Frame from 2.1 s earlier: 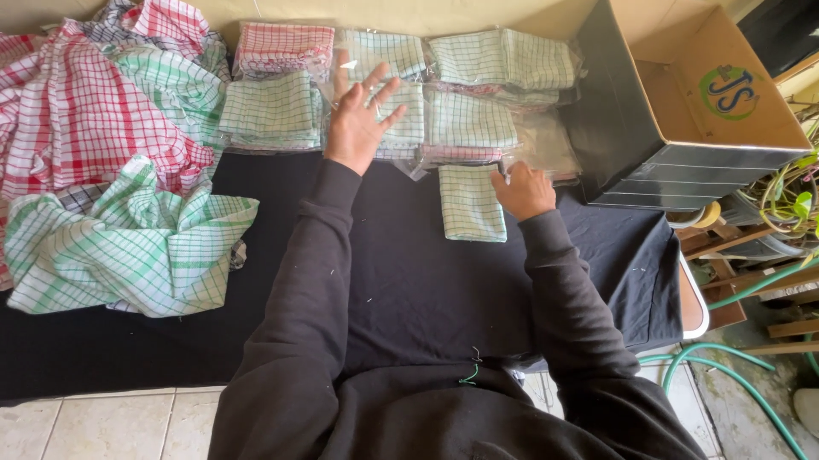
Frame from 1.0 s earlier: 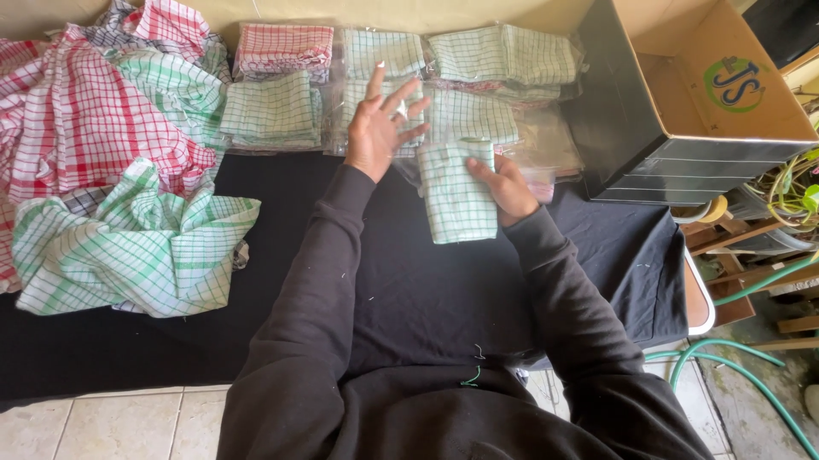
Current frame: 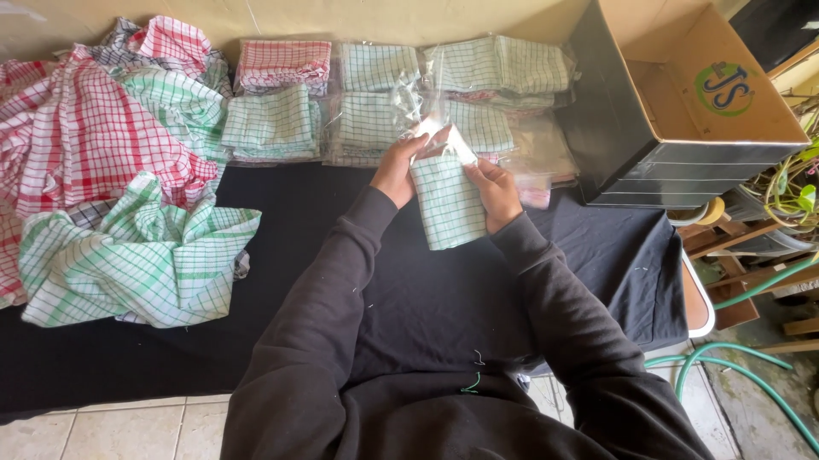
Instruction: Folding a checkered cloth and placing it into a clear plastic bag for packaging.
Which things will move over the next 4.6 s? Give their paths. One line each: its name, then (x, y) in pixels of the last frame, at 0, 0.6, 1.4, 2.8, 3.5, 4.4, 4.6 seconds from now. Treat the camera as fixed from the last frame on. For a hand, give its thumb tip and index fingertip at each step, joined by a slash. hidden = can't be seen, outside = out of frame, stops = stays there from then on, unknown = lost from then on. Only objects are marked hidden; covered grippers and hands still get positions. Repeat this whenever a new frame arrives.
folded green checkered cloth: (449, 201) (454, 201) (452, 179) (447, 169) (440, 143) stops
left hand: (436, 131)/(436, 118) (453, 151)/(450, 121) (421, 128)/(443, 119) (424, 135)/(440, 128) (442, 140)/(439, 121) (441, 136)/(437, 117) (440, 132)/(434, 121)

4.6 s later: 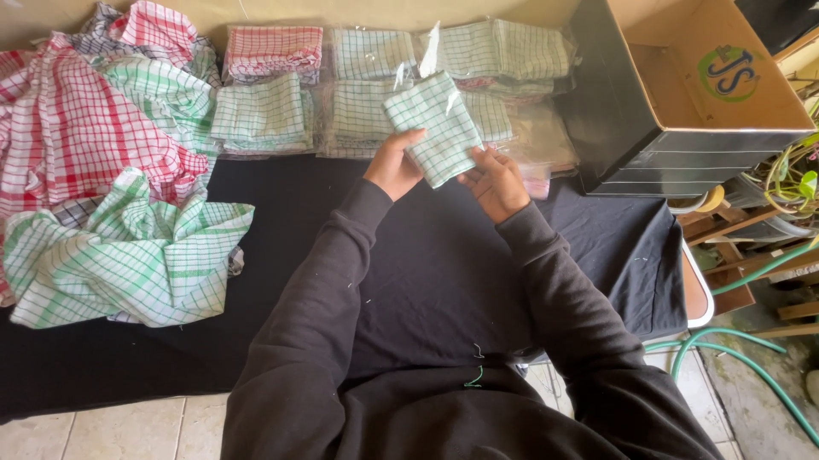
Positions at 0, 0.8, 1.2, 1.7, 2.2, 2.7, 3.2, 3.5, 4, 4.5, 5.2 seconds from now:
folded green checkered cloth: (435, 129) (416, 125) (419, 123) (413, 141) (421, 146) (407, 153) (411, 154) (416, 157) (420, 162) (408, 146) (403, 137)
clear plastic bag: (422, 100) (408, 107) (414, 103) (410, 121) (409, 129) (395, 141) (395, 140) (402, 142) (407, 148) (399, 131) (400, 135)
left hand: (436, 123)/(430, 111) (405, 115)/(412, 107) (389, 103)/(419, 92) (385, 114)/(426, 97) (383, 119)/(414, 98) (370, 122)/(396, 97) (363, 123)/(386, 95) (380, 109)/(421, 93) (402, 135)/(427, 114) (376, 112)/(413, 88) (379, 108)/(422, 103)
right hand: (470, 146)/(463, 150) (443, 177)/(437, 156) (445, 183)/(433, 143) (434, 192)/(415, 151) (447, 172)/(421, 156) (436, 173)/(426, 159) (458, 175)/(427, 162) (438, 184)/(426, 143) (442, 181)/(414, 156) (440, 182)/(414, 153) (449, 175)/(420, 150)

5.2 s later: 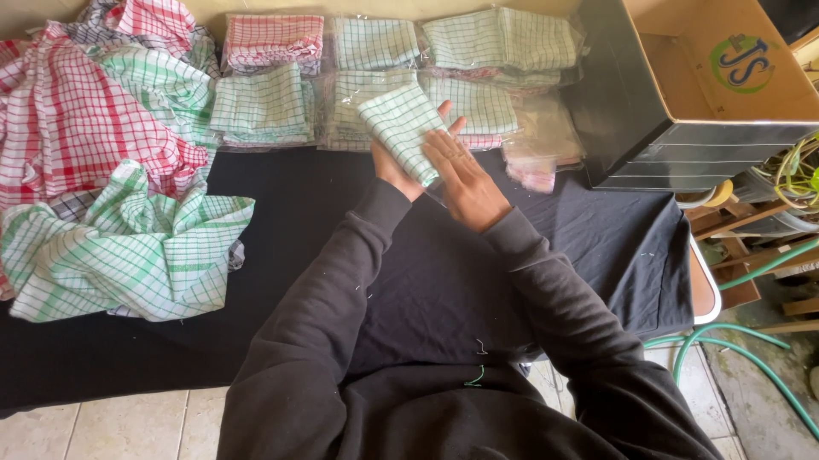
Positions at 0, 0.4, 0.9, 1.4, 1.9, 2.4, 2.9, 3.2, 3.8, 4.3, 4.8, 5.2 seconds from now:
folded green checkered cloth: (404, 132) (421, 121) (423, 127) (459, 116) (456, 124) (465, 119) (447, 142) (432, 131) (470, 121) (456, 165) (452, 159) (355, 50)
clear plastic bag: (402, 129) (421, 123) (424, 131) (463, 121) (459, 129) (467, 126) (451, 146) (444, 135) (482, 119) (459, 151) (456, 145) (347, 48)
left hand: (380, 101)/(424, 97) (399, 107)/(432, 101) (416, 106)/(432, 100) (429, 103)/(421, 96) (416, 112)/(410, 110) (430, 119)/(420, 123) (409, 120)/(413, 131) (406, 111)/(406, 112) (419, 117)/(443, 108) (454, 148)/(462, 128) (450, 141)/(448, 118) (334, 65)/(324, 57)
right hand: (451, 170)/(422, 145) (436, 184)/(443, 132) (444, 160)/(440, 135) (482, 145)/(479, 127) (478, 145)/(480, 159) (477, 153)/(483, 165) (476, 162)/(476, 158) (486, 138)/(468, 130) (509, 132)/(504, 131) (486, 125)/(485, 134) (497, 130)/(496, 130) (506, 124)/(496, 128)

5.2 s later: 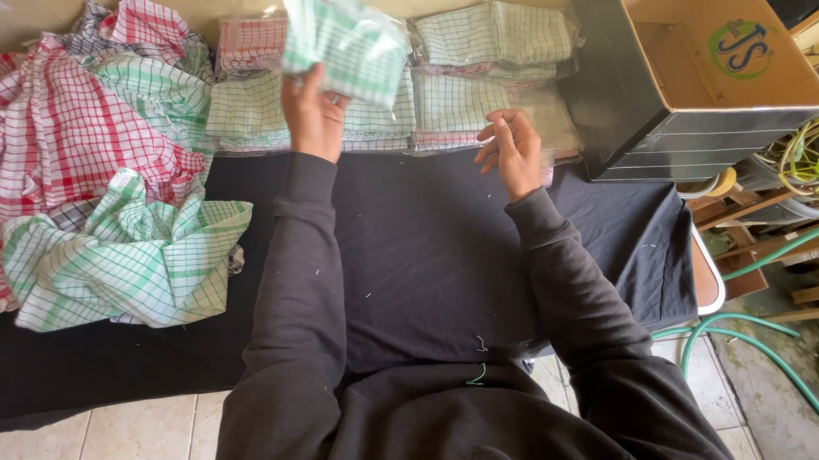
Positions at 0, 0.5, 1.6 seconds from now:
folded green checkered cloth: (343, 49) (221, 40) (260, 106)
clear plastic bag: (335, 47) (202, 36) (260, 108)
left hand: (323, 64)/(313, 57) (201, 51)/(146, 56) (296, 103)/(283, 80)
right hand: (498, 118)/(489, 122) (489, 125)/(479, 133) (483, 135)/(474, 142)

